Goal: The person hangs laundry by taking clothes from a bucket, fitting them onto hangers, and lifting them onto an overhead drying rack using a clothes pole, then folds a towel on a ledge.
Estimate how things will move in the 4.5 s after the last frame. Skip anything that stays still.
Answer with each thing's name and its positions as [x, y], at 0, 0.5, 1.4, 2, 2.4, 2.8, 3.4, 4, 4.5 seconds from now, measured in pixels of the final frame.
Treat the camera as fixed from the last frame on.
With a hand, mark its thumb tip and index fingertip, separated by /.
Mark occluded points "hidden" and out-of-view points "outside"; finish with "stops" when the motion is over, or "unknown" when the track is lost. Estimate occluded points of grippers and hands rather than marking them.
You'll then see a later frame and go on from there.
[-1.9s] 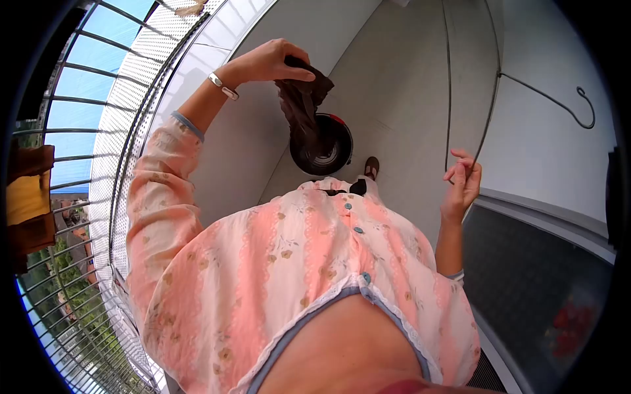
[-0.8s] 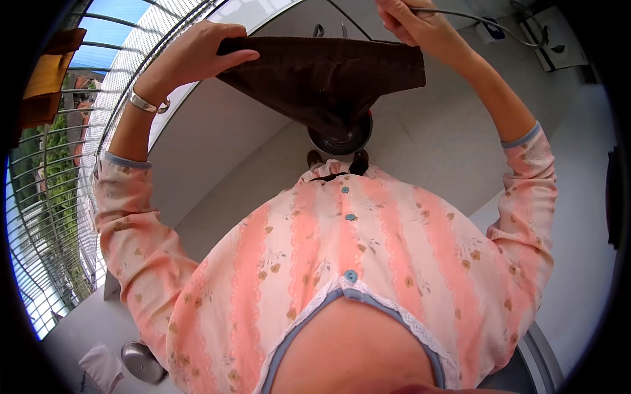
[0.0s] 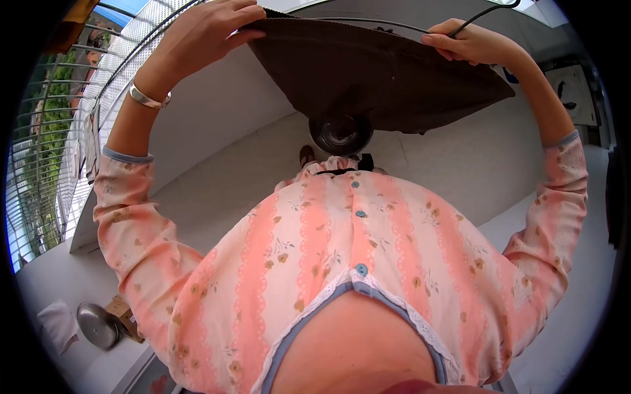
brown shorts: [370, 77] [349, 59] [159, 127] [121, 211] [134, 258] [147, 280] [146, 290] [120, 287] [108, 286]
metal wire hanger: [439, 34] outside [84, 126] [84, 226] [85, 268] [101, 289] [110, 305] [85, 301] [72, 298]
forked metal clothes pole: [128, 61] [128, 61] [128, 61] outside [83, 69] [145, 212] [163, 240] [141, 241] [128, 236]
left hand: [265, 22]/[250, 17] [245, 43]/[237, 14] [65, 251]/[72, 260] [102, 308]/[105, 320] [112, 321]/[120, 333] [124, 328]/[133, 337] [132, 334]/[141, 341] [104, 333]/[115, 341] [91, 332]/[102, 341]
right hand: [424, 39]/[454, 56] outside/[357, 6] outside outside [226, 23]/[234, 24] [243, 168]/[255, 158] [250, 183]/[257, 173] [212, 191]/[218, 179] [199, 190]/[206, 179]

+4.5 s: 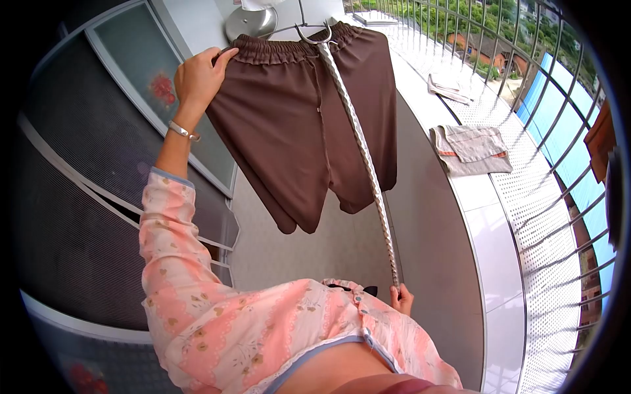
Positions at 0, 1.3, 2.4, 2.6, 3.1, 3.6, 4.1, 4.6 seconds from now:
brown shorts: [314, 123] [488, 30] hidden hidden hidden [554, 111] stops
forked metal clothes pole: [367, 158] [485, 100] [565, 62] [561, 45] [551, 35] [527, 21] [523, 65] [535, 150]
left hand: [236, 49]/[216, 63] [469, 96]/[478, 104] unknown
right hand: [391, 286]/[398, 296] [447, 174]/[438, 182] unknown

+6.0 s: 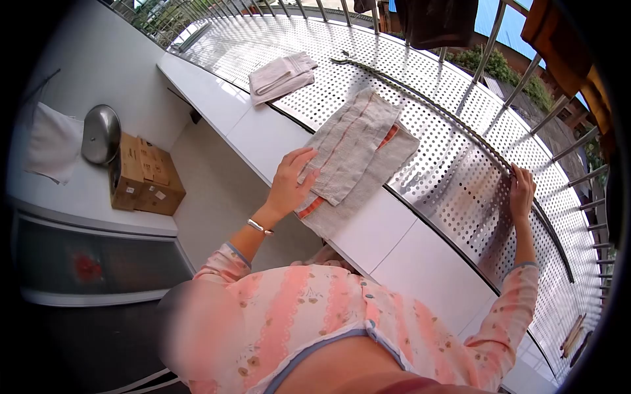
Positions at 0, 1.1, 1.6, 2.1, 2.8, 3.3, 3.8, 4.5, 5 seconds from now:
forked metal clothes pole: [473, 135] [467, 138] [476, 124] [482, 88] stops
left hand: [315, 172]/[316, 153] [345, 178]/[343, 151] [337, 180]/[333, 152] [317, 176]/[329, 152] [353, 219]/[365, 214] [381, 369]/[388, 372] [423, 365]/[431, 361] [431, 341]/[435, 334] [427, 341]/[431, 335]
right hand: [515, 177]/[516, 164] [514, 174]/[517, 162] [515, 175]/[519, 160] [452, 260]/[465, 249] [389, 371]/[401, 372] outside outside [353, 374]/[352, 370] [369, 379]/[368, 375]

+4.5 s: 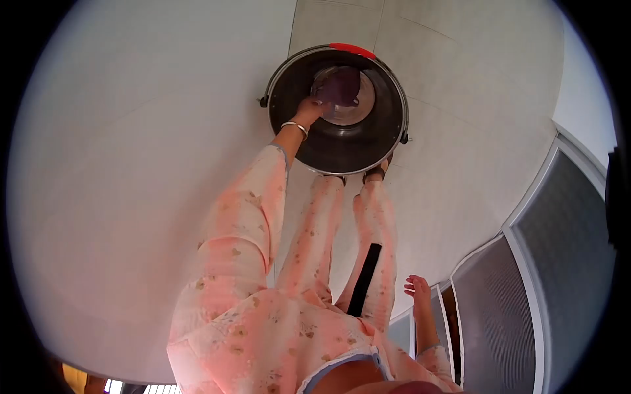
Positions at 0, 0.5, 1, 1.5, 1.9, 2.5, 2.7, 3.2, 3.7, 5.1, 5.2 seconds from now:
lilac bra: [339, 87] [346, 87] [325, 178] outside outside hidden hidden hidden [206, 317] hidden hidden
left hand: [334, 106]/[323, 97] [350, 95]/[339, 88] [343, 229]/[322, 184] [160, 370]/[194, 313] unknown
right hand: [416, 279]/[411, 277] [434, 243]/[429, 241] [324, 242]/[377, 158] unknown

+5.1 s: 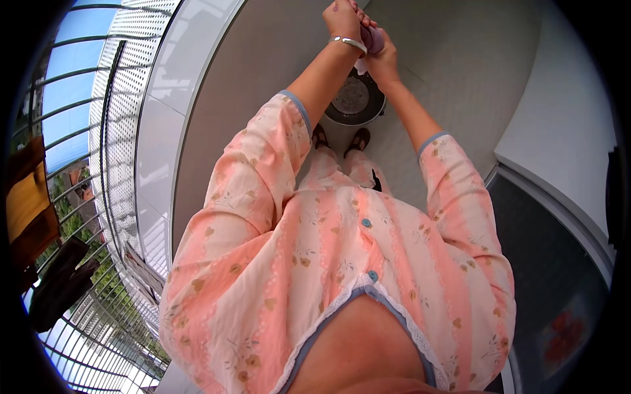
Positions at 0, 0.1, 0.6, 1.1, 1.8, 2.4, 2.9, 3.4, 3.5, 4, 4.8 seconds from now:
lilac bra: [370, 39] [369, 41] [362, 49] [359, 56] [355, 74] [321, 72] [293, 77] [282, 219] [283, 232] [285, 316] [290, 356]
left hand: outside/[352, 8] outside/[351, 8] outside/[348, 13] [321, 23]/[333, 36] [325, 46]/[334, 54] [298, 27]/[311, 42] [285, 96]/[269, 82] [253, 222]/[251, 223] [254, 239]/[260, 238] [274, 321]/[266, 316] [294, 358]/[295, 348]
right hand: [353, 39]/[363, 30] [353, 40]/[363, 32] [345, 52]/[361, 38] [380, 39]/[372, 38] [390, 39]/[376, 53] [326, 72]/[333, 58] [302, 74]/[302, 63] [280, 209]/[271, 202] [279, 223]/[270, 217] [294, 300]/[281, 301] [280, 363]/[275, 357]

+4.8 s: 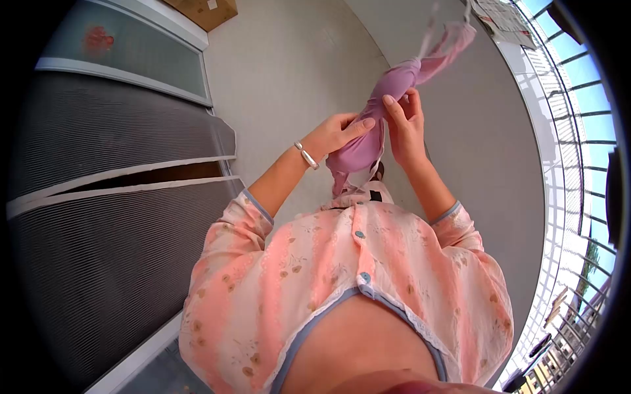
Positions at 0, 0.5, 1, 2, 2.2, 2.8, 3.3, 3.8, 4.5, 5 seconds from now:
lilac bra: [378, 113] [364, 98] [376, 104] [247, 14] [236, 14] outside outside outside outside outside
left hand: [373, 120]/[372, 123] [355, 53]/[373, 64] [362, 74]/[363, 87] [212, 0]/outside outside outside outside outside outside outside
right hand: [391, 96]/[395, 86] [394, 94]/[382, 104] [392, 97]/[396, 103] [336, 3]/[338, 12] [338, 7]/[336, 13] outside/[277, 3] outside outside outside outside

